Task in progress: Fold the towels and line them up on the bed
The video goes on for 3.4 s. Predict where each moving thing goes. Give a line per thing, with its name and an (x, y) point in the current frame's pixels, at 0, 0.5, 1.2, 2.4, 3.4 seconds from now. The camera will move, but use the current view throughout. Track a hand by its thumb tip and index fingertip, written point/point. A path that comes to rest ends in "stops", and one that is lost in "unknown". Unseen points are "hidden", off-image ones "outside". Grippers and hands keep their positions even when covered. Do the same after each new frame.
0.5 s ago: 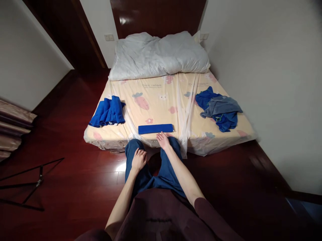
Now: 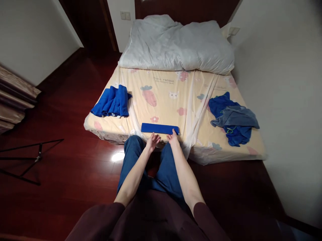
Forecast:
folded blue towel: (160, 129) (162, 127) (150, 109) (131, 101) (129, 100)
left hand: (155, 132)/(156, 135) (151, 127)/(152, 130) (142, 126)/(142, 121) (129, 121)/(120, 113) (141, 149)/(135, 139)
right hand: (172, 126)/(170, 129) (177, 125)/(175, 127) (152, 99)/(156, 95) (132, 95)/(138, 79) (169, 159)/(169, 153)

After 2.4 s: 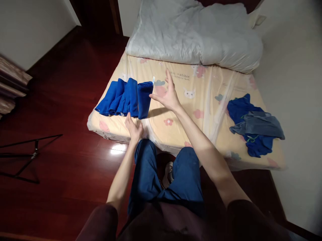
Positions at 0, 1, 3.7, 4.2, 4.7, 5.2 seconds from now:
gray towel with white logo: (259, 125) (259, 125) (259, 125) (259, 125) (267, 121) (269, 122)
left hand: (142, 124)/(132, 114) (154, 157)/(148, 145) (121, 111)/(121, 104) (157, 156)/(155, 146) (164, 154)/(159, 143) (167, 156)/(160, 146)
right hand: (153, 95)/(163, 74) (188, 171)/(187, 163) (117, 89)/(123, 82) (230, 143)/(230, 140) (244, 128)/(244, 124) (232, 130)/(225, 131)

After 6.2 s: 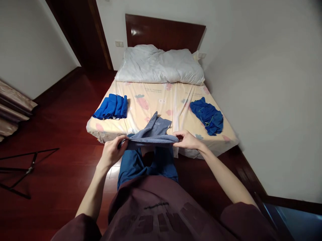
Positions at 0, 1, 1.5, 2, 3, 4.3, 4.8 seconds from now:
gray towel with white logo: (154, 134) (124, 146) (133, 145) (158, 107) (164, 115) (161, 117) (160, 119)
right hand: (170, 145)/(176, 144) (161, 143)/(162, 142) (181, 141)/(187, 142) (210, 109)/(205, 108) (211, 104)/(212, 106) (192, 134)/(190, 135) (191, 118)/(191, 118)

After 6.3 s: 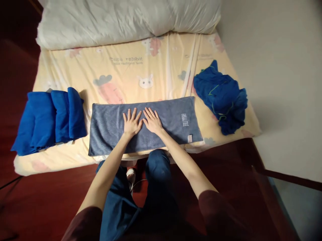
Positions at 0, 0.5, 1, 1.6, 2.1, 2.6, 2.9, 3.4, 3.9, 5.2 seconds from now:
left hand: (142, 120)/(140, 111) (106, 108)/(96, 103) (124, 123)/(114, 116) (106, 142)/(97, 133) (109, 126)/(105, 116) (110, 112)/(104, 104) (117, 116)/(112, 108) (110, 120)/(103, 112) (104, 147)/(95, 137) (102, 119)/(97, 111)
right hand: (144, 118)/(143, 110) (182, 103)/(187, 97) (156, 120)/(160, 112) (193, 131)/(196, 124) (191, 105)/(194, 100) (194, 98)/(194, 94) (161, 114)/(161, 106) (181, 111)/(184, 105) (195, 130)/(199, 123) (168, 150)/(173, 141)

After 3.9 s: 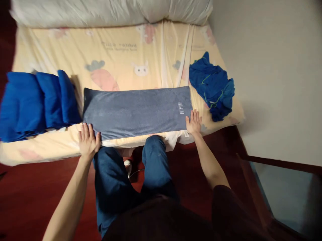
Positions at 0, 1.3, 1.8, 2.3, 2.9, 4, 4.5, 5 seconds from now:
left hand: (100, 134)/(90, 124) (96, 106)/(90, 97) (108, 164)/(99, 154) (109, 169)/(103, 158) (75, 121)/(74, 112) (80, 106)/(82, 97) (78, 106)/(75, 96) (109, 97)/(101, 90)
right hand: (188, 118)/(192, 111) (164, 136)/(168, 129) (138, 146)/(140, 141) (142, 143)/(140, 140) (142, 140)/(141, 137) unknown

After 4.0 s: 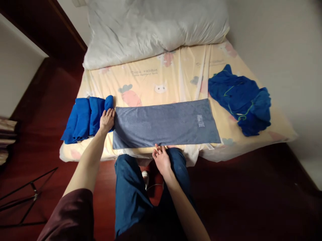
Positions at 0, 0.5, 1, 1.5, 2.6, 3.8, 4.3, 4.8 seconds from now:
left hand: (113, 118)/(116, 111) (113, 118)/(111, 111) (134, 110)/(129, 105) (130, 129)/(127, 119) (132, 174)/(129, 162) (161, 107)/(160, 105) unknown

